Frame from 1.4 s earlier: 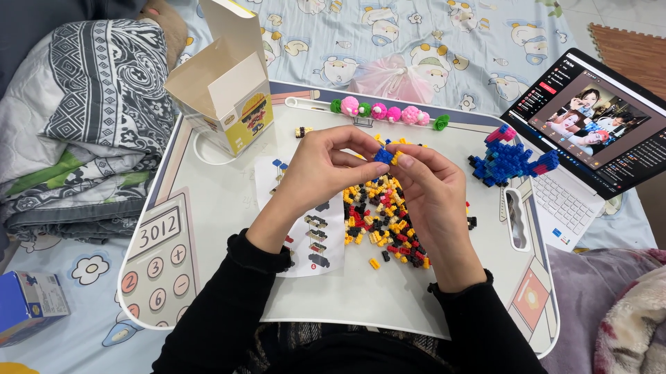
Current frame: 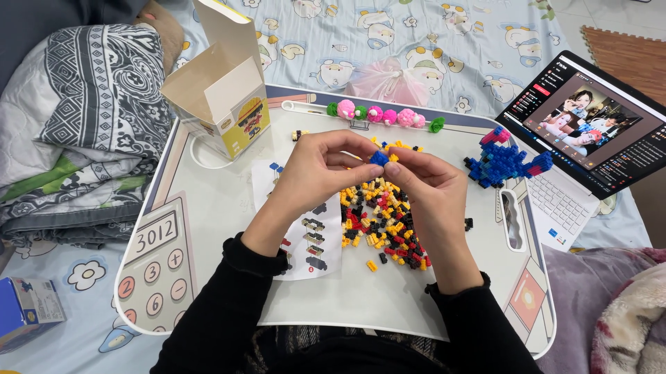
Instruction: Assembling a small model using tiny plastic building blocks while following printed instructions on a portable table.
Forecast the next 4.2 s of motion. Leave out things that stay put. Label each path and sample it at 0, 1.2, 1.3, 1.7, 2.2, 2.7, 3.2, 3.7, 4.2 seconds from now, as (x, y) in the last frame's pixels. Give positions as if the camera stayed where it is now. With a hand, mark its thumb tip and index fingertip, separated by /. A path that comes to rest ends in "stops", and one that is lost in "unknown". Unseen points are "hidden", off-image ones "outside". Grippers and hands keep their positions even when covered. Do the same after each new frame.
blue and yellow block assembly: (383, 158) (358, 143) (357, 143) (351, 145) (340, 142) (359, 151) (379, 160) (381, 162) (380, 167)
small yellow brick: (371, 266) (371, 266) (371, 270) (378, 241) (386, 204) (395, 164) (393, 164) (389, 164) (385, 165)
left hand: (380, 176)/(378, 152) (357, 142)/(368, 131) (365, 145)/(371, 137) (367, 153)/(369, 131) (362, 145)/(362, 130) (366, 151)/(368, 141) (375, 164)/(381, 152) (379, 169)/(385, 155) (374, 170)/(384, 158)
right hand: (387, 167)/(394, 146) (362, 289)/(364, 267) (361, 289)/(365, 271) (379, 258)/(370, 254) (396, 167)/(394, 153) (399, 168)/(396, 155) (397, 168)/(394, 156) (391, 168)/(392, 152) (388, 171)/(388, 156)

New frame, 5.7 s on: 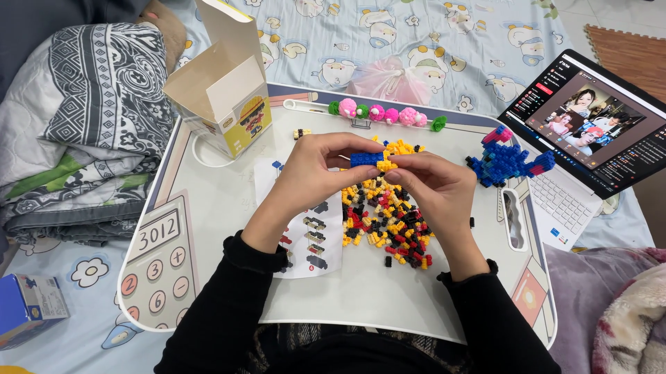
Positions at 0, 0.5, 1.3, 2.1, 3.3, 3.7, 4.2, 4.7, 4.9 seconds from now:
blue and yellow block assembly: (370, 160) (347, 133) (295, 95) (304, 99) (310, 125) (315, 139) (314, 145) stops
printed instruction sheet: (310, 231) (310, 231) (310, 231) (310, 231) (310, 231) (300, 217) (302, 219) stops
black and cream block piece: hidden hidden (329, 146) hidden hidden hidden hidden hidden (306, 130)
left hand: (378, 176)/(383, 149) (351, 144)/(356, 118) (296, 108)/(295, 86) (305, 110)/(304, 92) (305, 135)/(306, 115) (306, 148)/(309, 128) (305, 154)/(309, 136) (311, 148)/(307, 135) (308, 173)/(310, 152)
right hand: (387, 172)/(390, 156) (430, 142)/(420, 135) (321, 159)/(326, 140) (311, 152)/(313, 122) (350, 178)/(345, 163) (356, 181)/(352, 163) (351, 184)/(349, 166) (347, 183)/(346, 157) (348, 182)/(345, 159)

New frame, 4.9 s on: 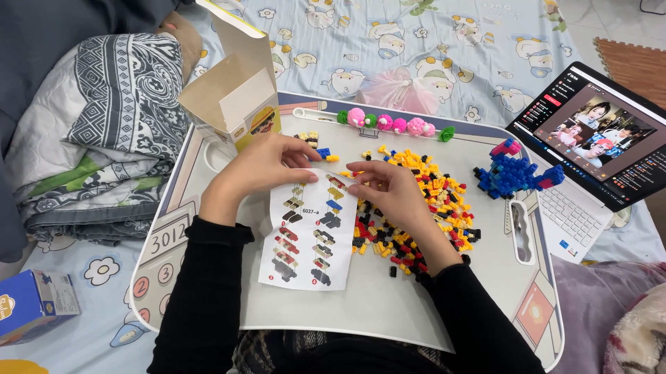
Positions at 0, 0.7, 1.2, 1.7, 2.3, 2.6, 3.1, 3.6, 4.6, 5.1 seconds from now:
printed instruction sheet: (309, 229) (306, 234) (299, 245) (292, 235) (331, 222) stops
pile of tiny colorful bricks: (432, 208) (407, 201) (415, 202) (423, 200) (408, 221) stops
yellow brick piece: hidden hidden hidden hidden hidden hidden (354, 144) (347, 138) (387, 163) (394, 162)
left hand: (314, 181)/(317, 161) (301, 186)/(311, 178) (281, 197)/(291, 181) (273, 186)/(279, 174) (316, 169)/(327, 153) (353, 163)/(362, 137) (358, 149)/(364, 135) (351, 145)/(354, 125) (387, 178)/(390, 153) (388, 167)/(395, 153)
right hand: (353, 191)/(351, 168) (364, 268)/(365, 227) (335, 258)/(332, 241) (356, 226)/(349, 216) (390, 169)/(393, 164) (386, 159)/(382, 157) (382, 157)/(383, 151) (372, 169)/(370, 164) (398, 164)/(399, 155) (407, 162)/(392, 163)

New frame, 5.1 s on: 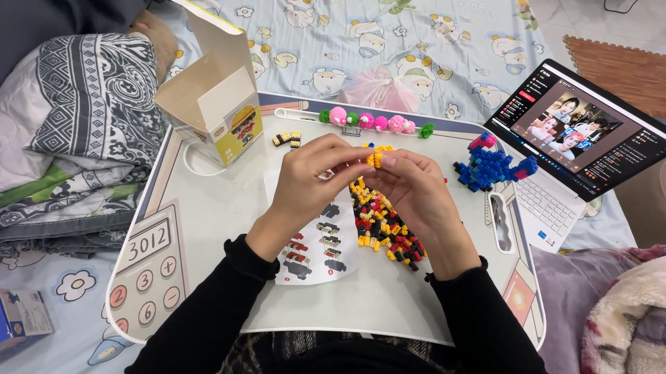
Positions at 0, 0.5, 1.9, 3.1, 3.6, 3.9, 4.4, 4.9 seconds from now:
yellow brick piece: (374, 159) (374, 159) (374, 159) hidden (331, 128) (323, 125) stops
left hand: (368, 165)/(373, 150) (367, 162)/(371, 149) (367, 163)/(372, 150) (376, 176)/(381, 163) (335, 137)/(333, 120) (327, 132)/(326, 115) (325, 135)/(325, 119) (330, 135)/(331, 117)
right hand: (386, 159)/(372, 160) (386, 157)/(374, 161) (384, 158)/(376, 164) (376, 170)/(380, 157) (374, 155)/(374, 139) (377, 175)/(376, 167) (384, 179)/(381, 173) (374, 162)/(369, 155)

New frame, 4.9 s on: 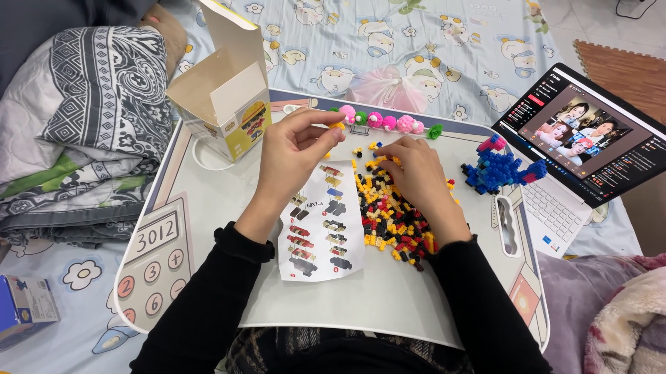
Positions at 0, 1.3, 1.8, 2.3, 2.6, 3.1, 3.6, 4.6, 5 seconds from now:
yellow brick piece: (338, 126) (347, 140) (362, 150) (368, 155) (368, 155) (369, 157) (370, 158) (373, 164) (372, 165)
left hand: (343, 132)/(344, 114) (353, 151)/(353, 130) (366, 160)/(365, 139) (372, 162)/(370, 146) (372, 161)/(371, 147) (370, 162)/(372, 149) (372, 163)/(373, 150) (378, 171)/(381, 156) (378, 173)/(380, 157)
right hand: (383, 161)/(378, 154) (388, 183)/(386, 172) (387, 153)/(380, 146) (383, 147)/(371, 146) (384, 147)/(373, 144) (382, 149)/(372, 145) (382, 151)/(374, 148) (380, 159)/(379, 149) (378, 160)/(381, 152)

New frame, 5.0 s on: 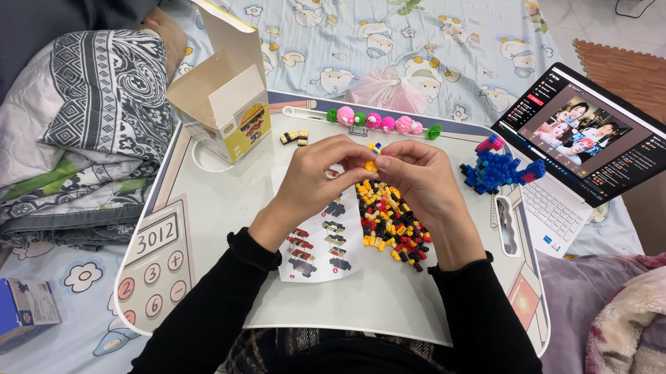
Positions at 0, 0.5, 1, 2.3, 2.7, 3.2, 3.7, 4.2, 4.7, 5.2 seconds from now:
yellow brick piece: (370, 165) (341, 131) (349, 133) (348, 130) (363, 141) (366, 147) (368, 147) stops
small yellow brick: hidden hidden hidden hidden (377, 155) (387, 143) (381, 145) (385, 147) (379, 148) (378, 148)
left hand: (376, 173)/(378, 157) (346, 138)/(338, 123) (347, 139)/(345, 128) (344, 137)/(344, 124) (360, 149)/(361, 134) (366, 157)/(365, 137) (370, 157)/(366, 139) (371, 159)/(368, 140) stops
right hand: (376, 160)/(380, 152) (368, 172)/(370, 162) (373, 164)/(376, 158) (372, 161)/(372, 154) (374, 163)/(374, 149) (388, 145)/(383, 134) (385, 147)/(380, 132) (388, 147)/(381, 141) (385, 148)/(378, 145) (382, 146)/(377, 145)

